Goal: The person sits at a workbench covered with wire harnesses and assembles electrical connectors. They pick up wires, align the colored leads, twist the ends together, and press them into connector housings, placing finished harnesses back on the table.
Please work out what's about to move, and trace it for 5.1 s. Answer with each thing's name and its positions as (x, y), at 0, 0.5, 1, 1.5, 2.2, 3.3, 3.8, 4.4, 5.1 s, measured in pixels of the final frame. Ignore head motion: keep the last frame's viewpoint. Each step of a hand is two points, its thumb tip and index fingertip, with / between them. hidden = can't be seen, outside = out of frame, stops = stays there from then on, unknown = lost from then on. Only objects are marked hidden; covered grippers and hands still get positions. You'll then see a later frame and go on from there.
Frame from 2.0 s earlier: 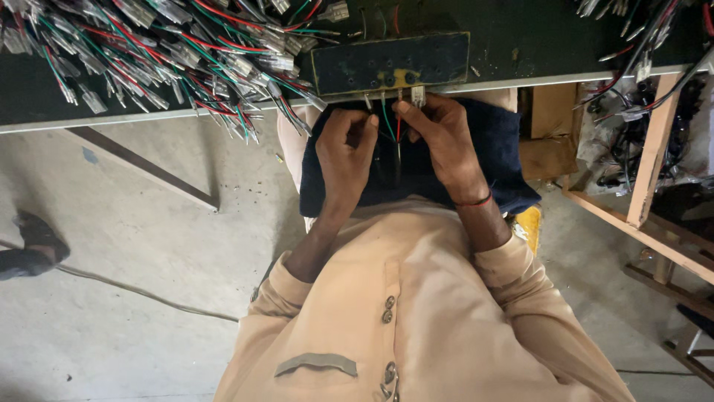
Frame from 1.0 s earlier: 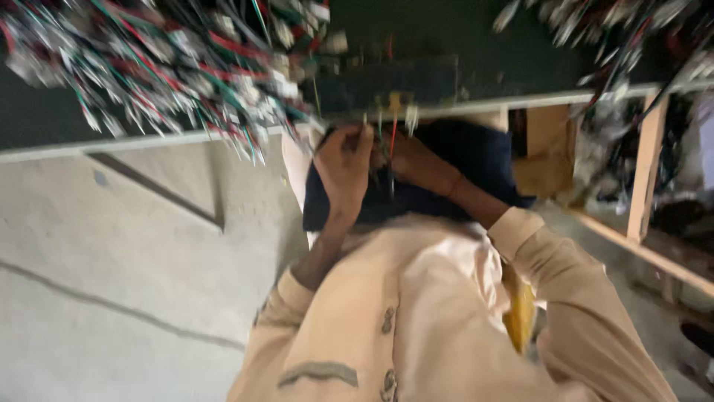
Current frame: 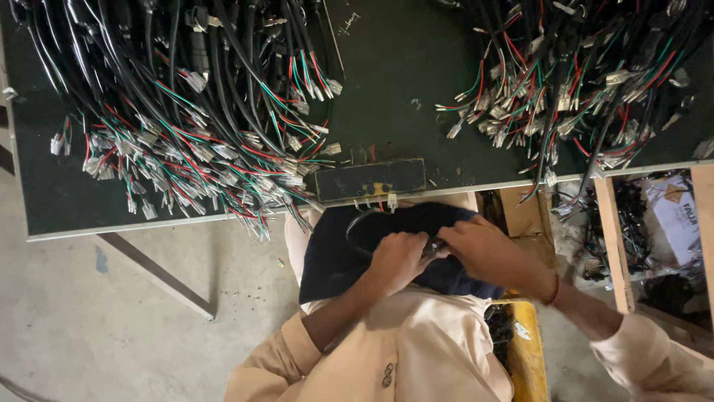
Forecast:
black ignition switch wire harness: (357, 243) (359, 245) (362, 250) (362, 250) (352, 251) (360, 273) hidden hidden hidden
black ignition switch wire harness: hidden hidden hidden hidden hidden hidden hidden (574, 89) (425, 265)
black-headed keys on ring: (442, 243) (445, 245) (454, 253) (523, 227) (457, 227) (431, 254) hidden hidden hidden
left hand: (435, 252)/(422, 247) (438, 254)/(430, 252) (455, 260)/(442, 255) (448, 254)/(434, 253) (432, 258)/(428, 245) (420, 301)/(419, 255) unknown
right hand: (449, 252)/(445, 240) (446, 257)/(449, 246) (468, 265)/(462, 252) (511, 229)/(509, 213) (450, 236)/(444, 228) (426, 248)/(405, 218) (239, 270)/(207, 233) (565, 53)/(586, 40) (455, 275)/(441, 255)

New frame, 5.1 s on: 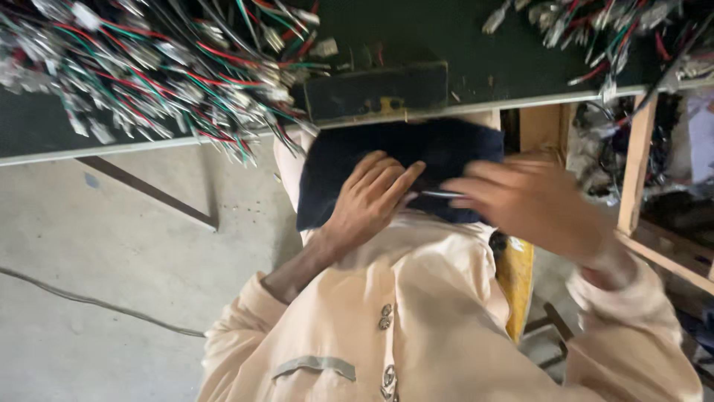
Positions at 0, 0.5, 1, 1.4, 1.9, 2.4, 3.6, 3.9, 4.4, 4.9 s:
black ignition switch wire harness: (435, 194) (417, 185) (407, 175) (392, 195) (391, 188) stops
left hand: (406, 194)/(414, 166) (409, 184)/(423, 177) (387, 165)/(400, 158) (387, 164)/(395, 162) (376, 145)/(387, 147) (390, 151)/(394, 157) (389, 147)/(384, 152) (389, 149)/(385, 155) (390, 138)/(385, 139) (377, 147)/(363, 134)
right hand: (469, 207)/(455, 184) (446, 156)/(441, 132) (448, 159)/(434, 156) (414, 135)/(404, 142) (411, 119)/(400, 130) (408, 127)/(403, 140) (407, 113)/(399, 123) (406, 112)/(395, 122) (395, 129)/(387, 135) (395, 130)/(387, 134)

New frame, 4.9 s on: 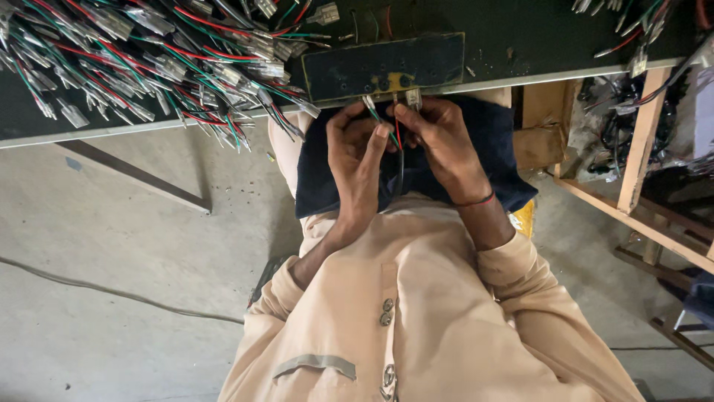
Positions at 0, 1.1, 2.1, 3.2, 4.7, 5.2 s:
black ignition switch wire harness: (400, 173) (400, 175) (393, 172) (383, 174) (398, 164) (395, 178)
left hand: (380, 128)/(365, 113) (377, 124)/(375, 124) (378, 103)/(371, 108) (366, 112)/(363, 119) (358, 114)/(357, 103) (365, 111)/(345, 107)
right hand: (399, 109)/(391, 113) (395, 105)/(387, 105) (398, 109)/(390, 111) (399, 111)/(387, 110) (453, 149)/(450, 141) (392, 133)/(385, 118)

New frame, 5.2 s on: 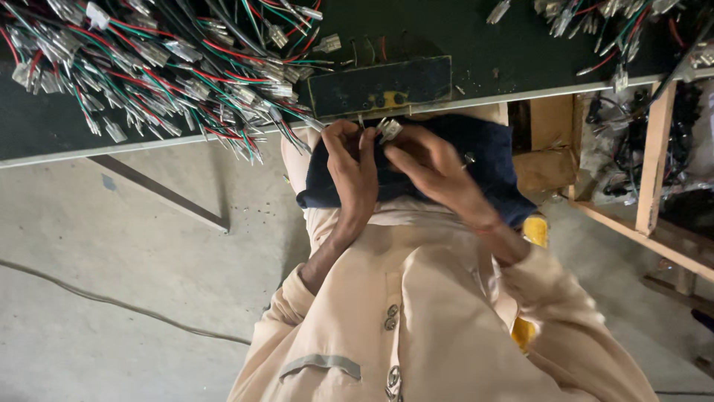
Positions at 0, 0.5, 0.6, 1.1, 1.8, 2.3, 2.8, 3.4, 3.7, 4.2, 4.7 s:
left hand: (369, 129)/(351, 126) (364, 132)/(338, 119) (367, 130)/(337, 118) (374, 138)/(341, 121) (384, 145)/(366, 134) (387, 144)/(383, 141) (385, 146)/(380, 142) (384, 143)/(381, 140) (383, 141)/(380, 138) (398, 150)/(387, 139) (391, 148)/(386, 144)
right hand: (392, 147)/(386, 134) (371, 124)/(369, 136) (373, 122)/(369, 131) (377, 109)/(368, 121) (389, 112)/(382, 128) (394, 112)/(383, 126) (404, 125)/(393, 141) (404, 126)/(397, 145) (400, 137)/(395, 154) (409, 113)/(401, 131) (402, 131)/(393, 146)

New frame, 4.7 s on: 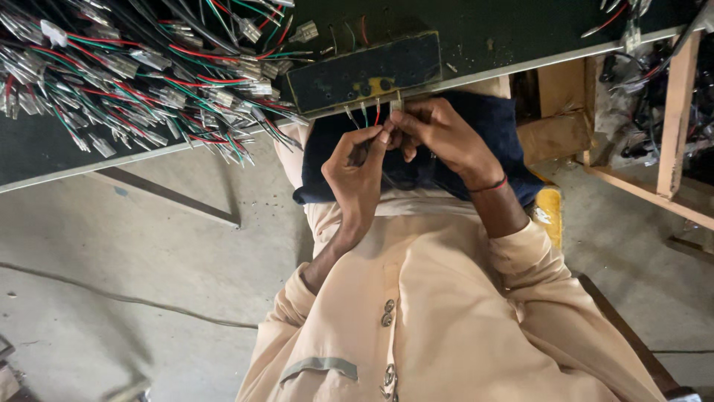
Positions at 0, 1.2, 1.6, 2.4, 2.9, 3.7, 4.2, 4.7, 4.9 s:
black ignition switch wire harness: (393, 182) (406, 182) (446, 152) (440, 126) (447, 122) (424, 121) (434, 120) (432, 120) (418, 108)
black-headed keys on ring: hidden hidden hidden hidden (612, 119) (591, 102) (572, 87) (588, 91) (534, 82)
left hand: (384, 135)/(379, 130) (390, 129)/(385, 122) (383, 126)/(368, 111) (552, 141)/(594, 92) (560, 138)/(562, 107) (527, 130)/(538, 92) (491, 141)/(496, 103) (467, 134)/(475, 98) (439, 109)/(427, 72)
right hand: (395, 115)/(387, 131) (452, 159)/(431, 144) (517, 138)/(514, 112) (568, 147)/(615, 59) (630, 136)/(625, 113) (697, 137)/(699, 115) (563, 107)/(590, 62) (573, 104)/(600, 61) (486, 122)/(516, 54)

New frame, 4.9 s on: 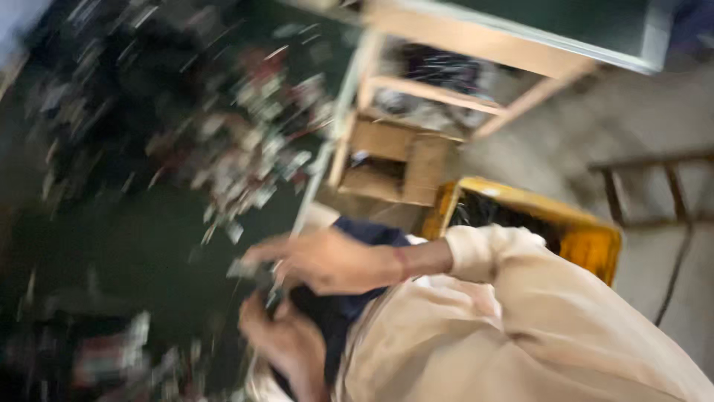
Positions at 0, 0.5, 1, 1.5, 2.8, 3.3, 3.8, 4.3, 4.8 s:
black ignition switch wire harness: (273, 307) (275, 311) (278, 322) (279, 325) (277, 361) outside hidden hidden hidden
black ignition switch wire harness: hidden hidden hidden hidden hidden hidden (258, 96) (242, 93) hidden
black-headed keys on ring: (259, 271) (276, 284) (277, 292) (274, 302) hidden hidden hidden hidden hidden
left hand: (282, 294)/(258, 289) (290, 302)/(265, 292) (291, 313)/(266, 300) (307, 307)/(289, 297) (292, 389)/(283, 373) outside outside (326, 338)/(321, 320) (341, 358)/(326, 338)
right hand: (305, 273)/(260, 254) (306, 282)/(258, 266) (300, 290)/(233, 297) (309, 298)/(240, 310) (276, 334)/(263, 324) (281, 291)/(261, 286) (259, 131)/(252, 108) (200, 96)/(218, 86) unknown

